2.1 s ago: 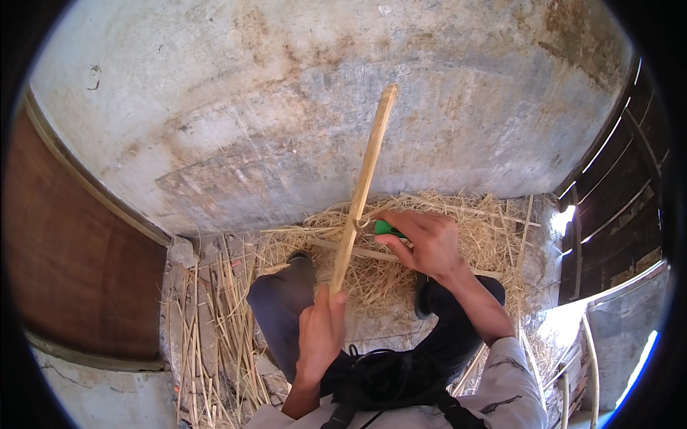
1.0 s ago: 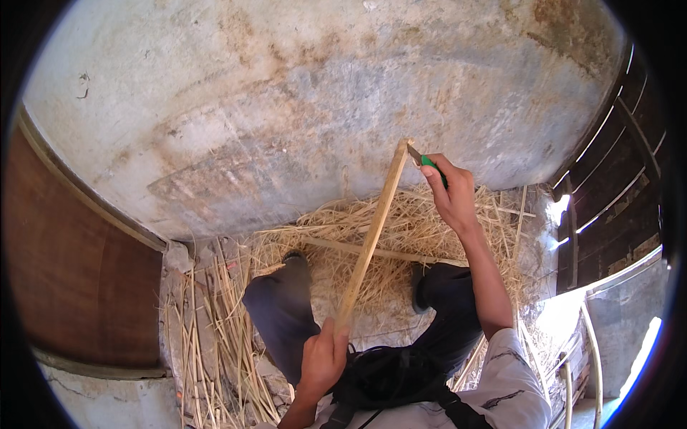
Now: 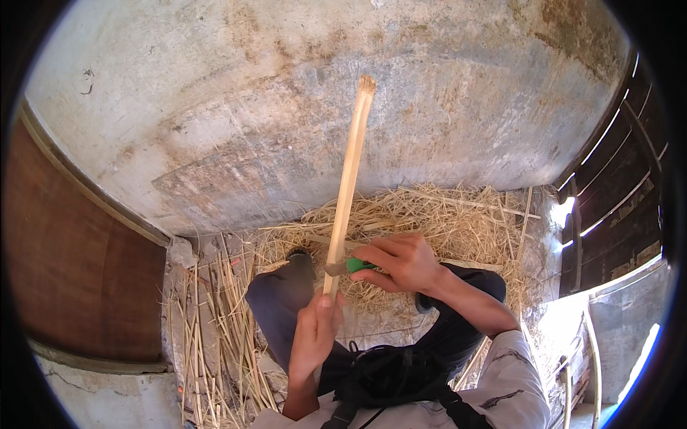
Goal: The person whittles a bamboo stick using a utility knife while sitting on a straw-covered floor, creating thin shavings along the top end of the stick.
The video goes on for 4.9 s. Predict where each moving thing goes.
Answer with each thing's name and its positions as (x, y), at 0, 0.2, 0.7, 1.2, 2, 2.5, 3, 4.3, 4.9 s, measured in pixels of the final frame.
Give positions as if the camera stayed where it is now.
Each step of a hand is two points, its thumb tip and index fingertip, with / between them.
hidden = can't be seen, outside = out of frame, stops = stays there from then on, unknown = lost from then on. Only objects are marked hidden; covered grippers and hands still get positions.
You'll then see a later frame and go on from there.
flat bamboo stick: (345, 198) (343, 198) (346, 201) (350, 210) (346, 217) (356, 199) (342, 191) (348, 200) (354, 203)
green utility knife: (356, 265) (355, 264) (358, 259) (365, 241) (396, 211) (358, 263) (355, 264) (363, 252) (373, 237)
left hand: (324, 296)/(342, 303) (324, 296)/(339, 303) (325, 298)/(340, 309) (329, 306)/(342, 320) (322, 301)/(338, 313) (326, 295)/(337, 300) (326, 295)/(330, 304) (332, 305)/(331, 306) (336, 308)/(333, 310)
right hand: (353, 277)/(360, 257) (352, 277)/(360, 256) (353, 273)/(360, 250) (362, 249)/(368, 228) (386, 222)/(391, 211) (354, 277)/(360, 257) (349, 278)/(357, 258) (355, 266)/(364, 242) (362, 250)/(373, 230)

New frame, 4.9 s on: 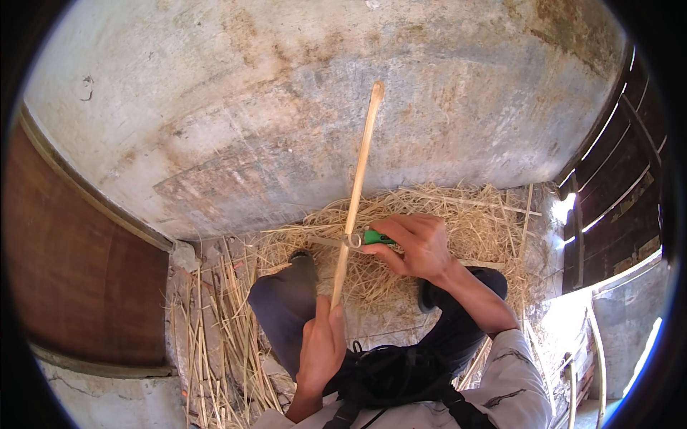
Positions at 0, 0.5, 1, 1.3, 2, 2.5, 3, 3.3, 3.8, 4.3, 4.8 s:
flat bamboo stick: (354, 204) (356, 214) (367, 238) (366, 246) (351, 243) (352, 232) (371, 225) (360, 205) (346, 195) stops
green utility knife: (374, 237) (381, 225) (409, 179) (411, 170) (445, 162) (418, 196) (413, 187) (377, 248) (362, 265) (361, 261) (358, 260)
left hand: (339, 308)/(336, 310) (340, 315)/(338, 317) (347, 329)/(344, 327) (344, 334)/(346, 341) (328, 330)/(334, 339) (327, 310)/(345, 331) (340, 303)/(359, 309) (327, 295)/(350, 294) (333, 295)/(326, 282) stops
right hand: (363, 250)/(373, 230) (371, 238)/(380, 217) (397, 180)/(405, 173) (399, 175)/(406, 167) (442, 157)/(446, 164) (387, 206)/(386, 196) (397, 200)/(391, 198) (371, 263)/(374, 241) (359, 280)/(360, 256) (356, 276)/(358, 251) (354, 272)/(357, 247)

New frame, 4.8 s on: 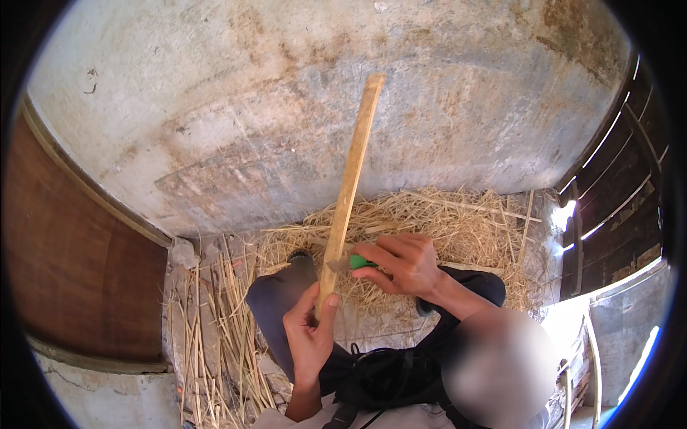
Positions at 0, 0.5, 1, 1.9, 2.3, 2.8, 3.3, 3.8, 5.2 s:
flat bamboo stick: (347, 199) (367, 209) (371, 210) (367, 239) (395, 277) (352, 231) (358, 203) (358, 199) (360, 235)
green utility knife: (360, 262) (403, 214) (406, 216) (419, 181) (470, 148) (400, 207) (360, 270) (361, 270) (399, 200)
left hand: (334, 297)/(328, 282) (343, 307)/(337, 290) (345, 311)/(339, 294) (342, 327)/(340, 314) (349, 353)/(346, 343) (330, 312)/(326, 300) (332, 304)/(335, 293) (336, 304)/(337, 290) (336, 322)/(342, 314)
right hand: (355, 274)/(358, 249) (389, 224)/(397, 204) (393, 226)/(401, 207) (410, 188)/(416, 175) (459, 140)/(458, 147) (390, 216)/(387, 199) (355, 284)/(353, 261) (356, 284)/(355, 258) (388, 207)/(393, 191)

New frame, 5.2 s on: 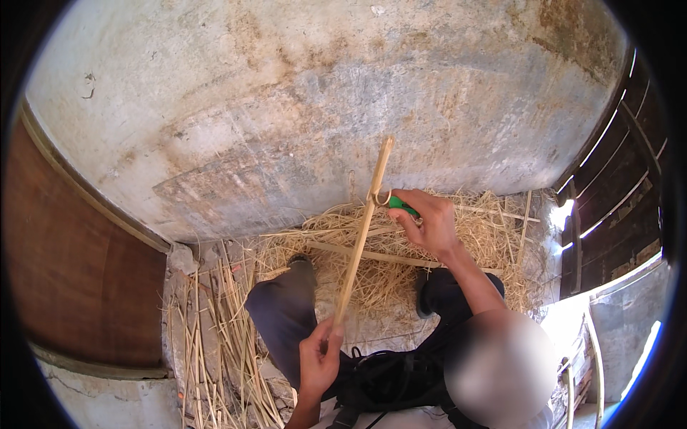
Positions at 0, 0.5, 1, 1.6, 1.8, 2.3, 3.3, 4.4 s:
flat bamboo stick: (361, 239) (358, 250) (353, 220) (354, 211) (353, 212) (358, 215) (368, 248) (374, 272)
green utility knife: (398, 204) (401, 184) (367, 269) (362, 274) (362, 273) (367, 265) (408, 185) (428, 204)
left hand: (338, 327)/(343, 318) (330, 333)/(338, 329) (321, 309)/(344, 316) (327, 309)/(345, 313) (329, 312)/(343, 314) (329, 313)/(345, 317) (337, 337)/(351, 343) (352, 316)/(353, 303)
right hand: (388, 211)/(393, 195) (400, 187)/(393, 191) (361, 280)/(367, 261) (357, 285)/(362, 266) (356, 285)/(362, 265) (360, 279)/(368, 255) (397, 195)/(406, 184) (406, 203)/(392, 208)

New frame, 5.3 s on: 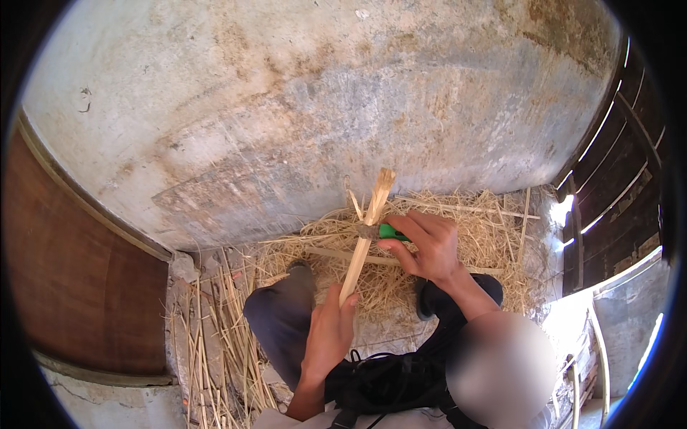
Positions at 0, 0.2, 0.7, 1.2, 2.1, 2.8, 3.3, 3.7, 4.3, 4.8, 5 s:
flat bamboo stick: (354, 268) (354, 269) (361, 284) (342, 282) (347, 283) (356, 292) (360, 289) (384, 267) (348, 213) (344, 208) (345, 207)
green utility knife: (389, 232) (388, 233) (446, 167) (384, 251) (378, 244) (460, 158) (415, 208) (457, 188) (353, 282) (353, 277) (354, 276)
left hand: (354, 297)/(350, 294) (354, 300)/(351, 297) (354, 317)/(351, 313) (339, 312)/(341, 317) (347, 315)/(344, 315) (350, 335)/(349, 332) (354, 322)/(355, 318) (350, 332)/(356, 327) (335, 302)/(333, 304) stops
right hand: (377, 243)/(388, 222) (378, 244)/(389, 222) (430, 178)/(437, 171) (376, 260)/(383, 237) (369, 256)/(379, 234) (456, 159)/(450, 162) (389, 215)/(378, 210) (433, 181)/(420, 177) (350, 293)/(355, 271) (350, 286)/(357, 269) (351, 286)/(358, 267)

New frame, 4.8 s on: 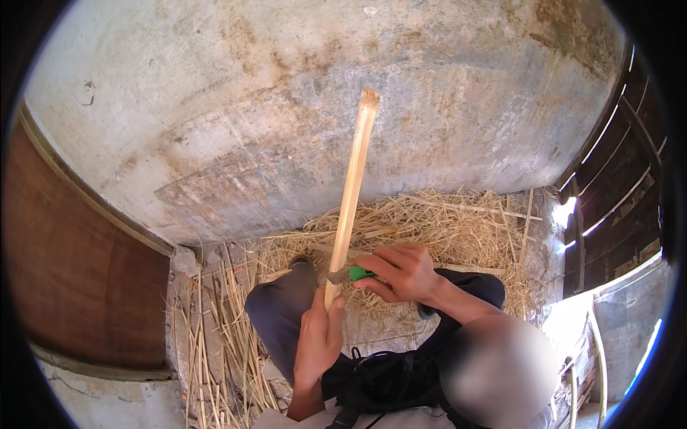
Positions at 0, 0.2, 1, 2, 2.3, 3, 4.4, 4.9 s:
flat bamboo stick: (350, 204) (351, 203) (357, 210) (364, 245) (362, 256) (364, 265) (380, 250) (353, 225)
green utility knife: (359, 273) (360, 273) (366, 268) (392, 216) (398, 205) (405, 192) (442, 190) (403, 222)
left hand: (341, 300)/(340, 299) (342, 300)/(342, 298) (345, 305)/(345, 302) (351, 326)/(350, 317) (350, 332)/(350, 325) (351, 339)/(354, 341) (365, 323)/(361, 313) (348, 301)/(346, 298)
right hand: (355, 283)/(362, 265) (356, 282)/(364, 263) (361, 280)/(367, 256) (382, 228)/(389, 212) (389, 211)/(396, 197) (396, 194)/(403, 184) (412, 193)/(414, 191) (384, 236)/(388, 217)

